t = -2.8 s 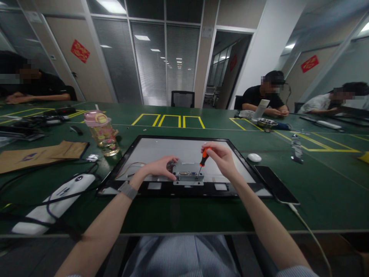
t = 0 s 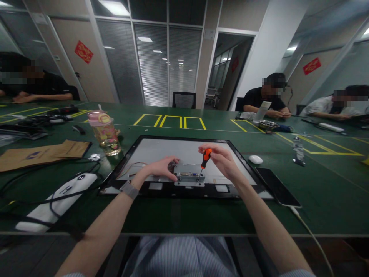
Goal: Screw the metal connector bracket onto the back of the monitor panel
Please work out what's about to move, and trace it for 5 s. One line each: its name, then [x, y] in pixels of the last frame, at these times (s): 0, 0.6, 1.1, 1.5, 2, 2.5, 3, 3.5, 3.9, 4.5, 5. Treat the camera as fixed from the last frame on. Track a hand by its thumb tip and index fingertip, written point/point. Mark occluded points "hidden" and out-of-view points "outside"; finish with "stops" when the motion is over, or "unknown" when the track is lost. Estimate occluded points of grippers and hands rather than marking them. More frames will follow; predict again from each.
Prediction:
orange and black screwdriver: [205, 162] [205, 160] [205, 160] [206, 162] [206, 161] [205, 161] [205, 160] [196, 162] [196, 162] [195, 163] [188, 163]
right hand: [211, 153]/[204, 149] [211, 151]/[204, 146] [212, 151]/[205, 142] [209, 153]/[204, 149] [208, 154]/[205, 147] [208, 153]/[204, 147] [207, 153]/[207, 144] [202, 155]/[204, 148] [202, 156]/[203, 149] [201, 157]/[203, 150] [195, 162]/[189, 151]

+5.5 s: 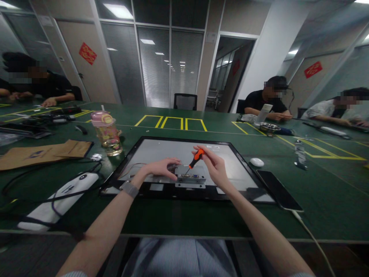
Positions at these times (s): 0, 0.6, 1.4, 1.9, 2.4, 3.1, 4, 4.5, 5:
left hand: [176, 181]/[182, 165] [176, 179]/[181, 165] [174, 164]/[172, 167] [176, 162]/[174, 165] [176, 161]/[176, 159] [175, 161]/[177, 160] [175, 161]/[178, 160] stops

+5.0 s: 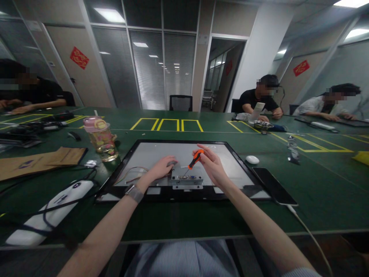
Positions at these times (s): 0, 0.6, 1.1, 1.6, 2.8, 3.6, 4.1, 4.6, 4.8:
left hand: [173, 165]/[178, 162] [175, 184]/[180, 168] stops
right hand: [201, 154]/[198, 146] [198, 157]/[197, 147] [201, 155]/[196, 148] [198, 157]/[197, 153] [198, 158]/[196, 155] [199, 158]/[194, 148] [200, 156]/[197, 150] [203, 154]/[197, 149] [200, 156]/[197, 152]

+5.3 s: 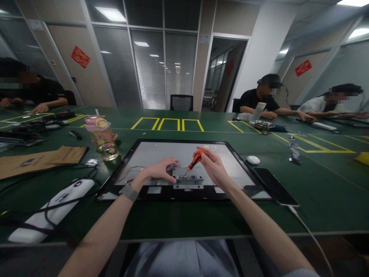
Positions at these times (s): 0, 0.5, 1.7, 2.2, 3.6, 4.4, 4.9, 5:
orange and black screwdriver: [193, 164] [192, 163] [192, 163] [192, 164] [204, 162] stops
right hand: [202, 155]/[198, 149] [202, 155]/[197, 148] [198, 158]/[196, 148] [199, 158]/[195, 148] [205, 156]/[207, 146] [206, 152]/[204, 149] [209, 150]/[204, 148] [211, 149]/[204, 148]

